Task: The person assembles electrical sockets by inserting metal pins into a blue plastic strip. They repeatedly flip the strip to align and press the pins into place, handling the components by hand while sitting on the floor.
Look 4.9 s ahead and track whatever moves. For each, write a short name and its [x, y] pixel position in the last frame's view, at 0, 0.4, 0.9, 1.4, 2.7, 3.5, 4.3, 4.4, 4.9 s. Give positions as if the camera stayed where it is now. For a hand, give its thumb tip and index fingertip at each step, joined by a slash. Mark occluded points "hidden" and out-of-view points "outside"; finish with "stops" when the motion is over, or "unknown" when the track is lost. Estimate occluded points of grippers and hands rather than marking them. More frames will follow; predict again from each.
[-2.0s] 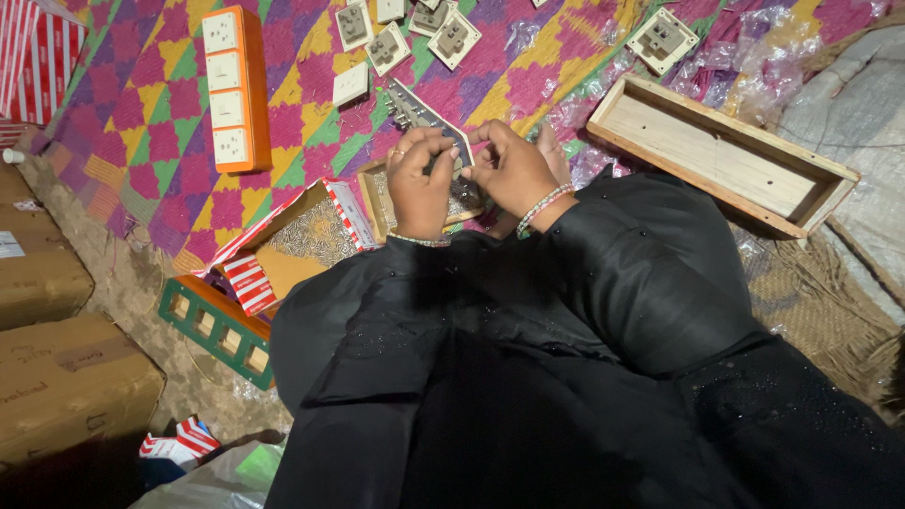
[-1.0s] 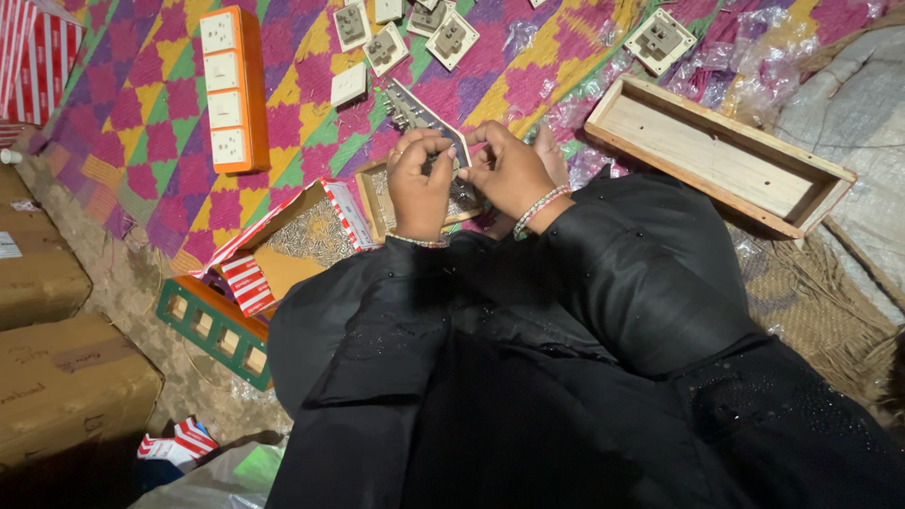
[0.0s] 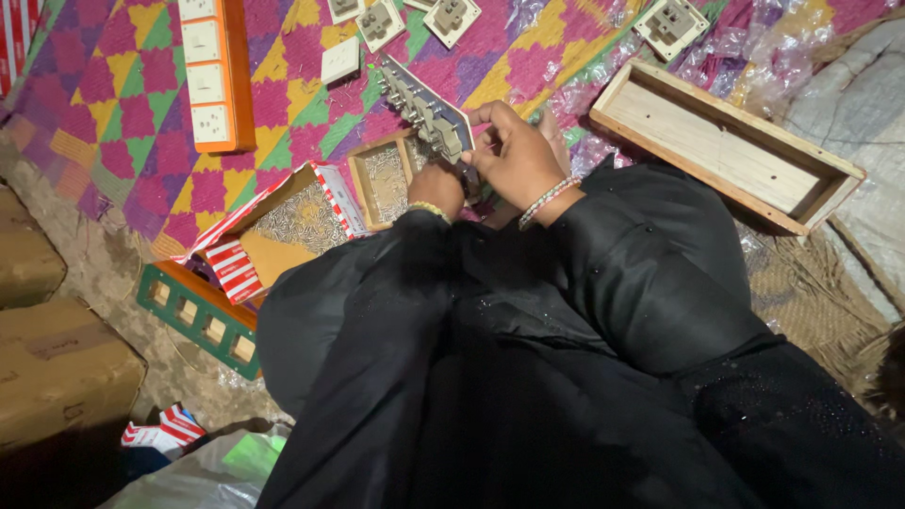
left hand: [454, 178]/[452, 178] [421, 156]/[420, 159] [438, 131]/[438, 126] [437, 132]/[439, 129] [442, 134]/[437, 127] [426, 148]/[442, 132] [427, 152]/[443, 132] [420, 145]/[432, 132] [438, 195]/[435, 192]

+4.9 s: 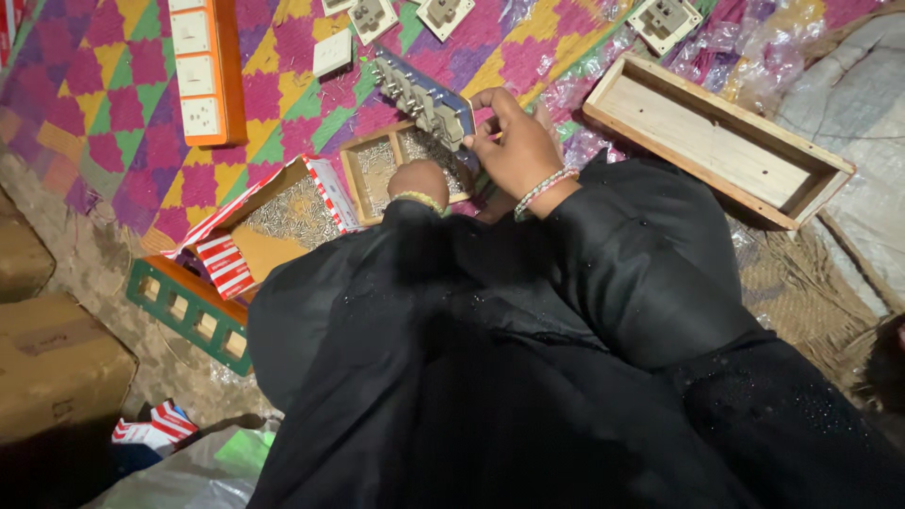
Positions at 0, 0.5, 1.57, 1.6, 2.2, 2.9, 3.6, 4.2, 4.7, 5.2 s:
left hand: [436, 190]/[433, 188] [439, 183]/[438, 182] [457, 162]/[453, 157] [456, 162]/[453, 157] [457, 160]/[455, 150] [455, 149]/[452, 146] stops

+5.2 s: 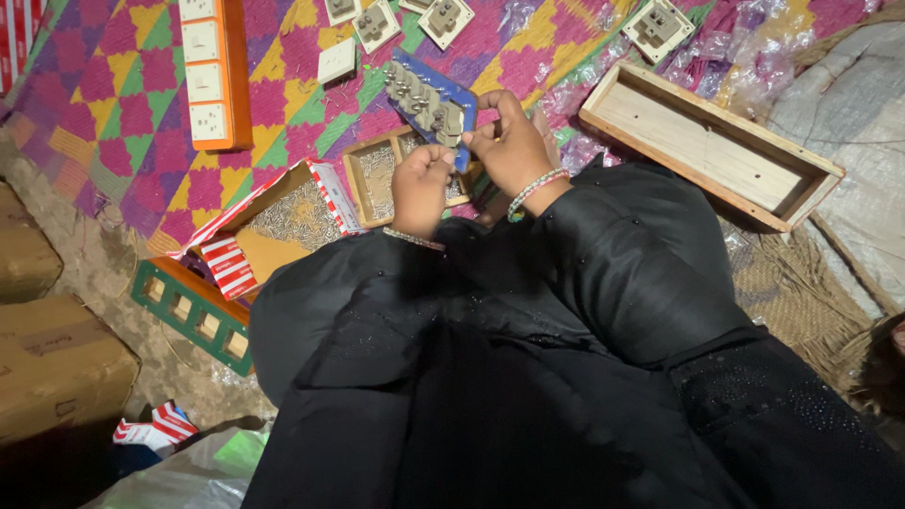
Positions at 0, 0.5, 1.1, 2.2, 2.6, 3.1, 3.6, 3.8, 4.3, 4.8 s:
blue plastic panel with white sockets: [430, 105] [432, 104] [430, 105] [431, 107] [436, 103] [434, 104] [437, 107] [436, 107] [430, 108] [385, 155]
left hand: [450, 157]/[454, 158] [452, 159]/[451, 161] [454, 160]/[451, 152] [454, 162]/[447, 154] [453, 161]/[450, 155] [455, 161]/[450, 159] [457, 162]/[451, 160] [457, 162]/[451, 160] [440, 182]/[435, 179] [398, 184]/[430, 182]
right hand: [467, 140]/[479, 113] [470, 139]/[480, 110] [466, 141]/[478, 112] [469, 140]/[480, 113] [469, 137]/[479, 111] [470, 139]/[480, 111] [474, 140]/[485, 114] [472, 140]/[482, 113] [468, 146]/[476, 114] [433, 219]/[420, 199]

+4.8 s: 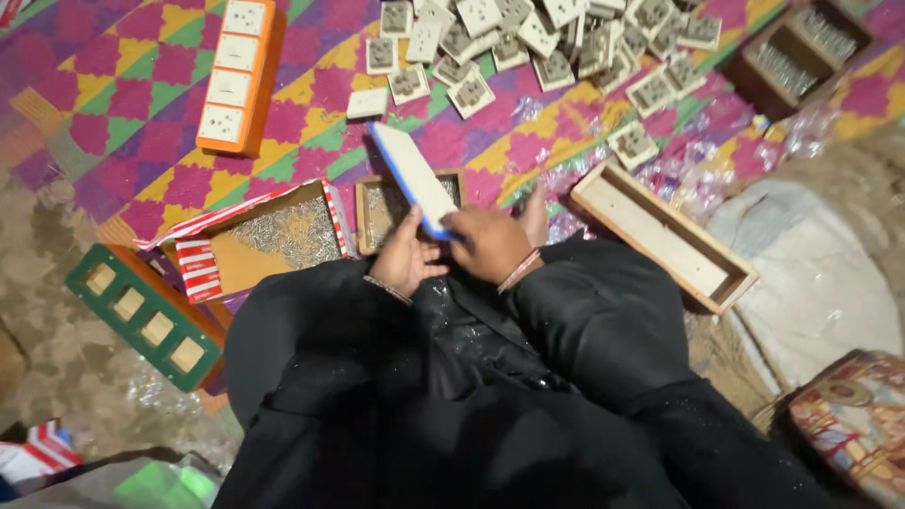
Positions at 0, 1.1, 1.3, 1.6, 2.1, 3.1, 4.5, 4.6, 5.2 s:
blue plastic panel with white sockets: [416, 181] [410, 164] [403, 159] [458, 149] [685, 202] [673, 208] [679, 203] [681, 202] [675, 196]
left hand: [416, 210]/[437, 218] [454, 240]/[453, 240] [455, 243]/[452, 243] [461, 255]/[451, 246] [452, 248]/[447, 234] [455, 247]/[448, 231] [447, 240]/[441, 225] [448, 240]/[441, 225] [456, 251]/[448, 229]
right hand: [454, 242]/[447, 222] [410, 206]/[436, 166] [412, 207]/[436, 150] [472, 195]/[463, 125] [661, 244]/[694, 166] [661, 251]/[690, 187] [718, 293]/[798, 234] [718, 293]/[794, 234] [710, 276]/[772, 231]

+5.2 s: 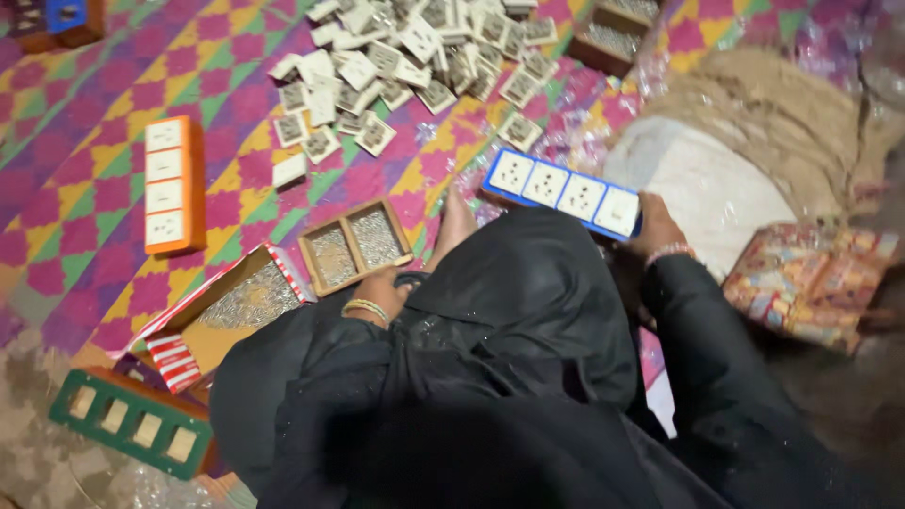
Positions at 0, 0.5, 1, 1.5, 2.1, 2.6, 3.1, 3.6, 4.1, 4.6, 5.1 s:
blue plastic panel with white sockets: [563, 192] [549, 188] [559, 191] [561, 191] [561, 188] [560, 182] [571, 152] [493, 176] [445, 241] [409, 307] [403, 312]
left hand: [408, 287]/[397, 272] [415, 306]/[410, 290] [413, 309]/[409, 299] [414, 307]/[410, 298] [414, 314]/[411, 304] [409, 319]/[405, 310] [412, 320]/[407, 311] [412, 318]/[408, 307] [409, 308]/[385, 279] [395, 351]/[368, 283] [388, 347]/[369, 296]
right hand: [612, 243]/[638, 195] [591, 238]/[623, 192] [588, 240]/[631, 192] [589, 238]/[630, 195] [596, 225]/[615, 191] [587, 222]/[603, 170] [602, 197]/[623, 146] [551, 224]/[563, 172] [513, 267]/[514, 226] [492, 315]/[478, 282] [480, 315]/[459, 287]

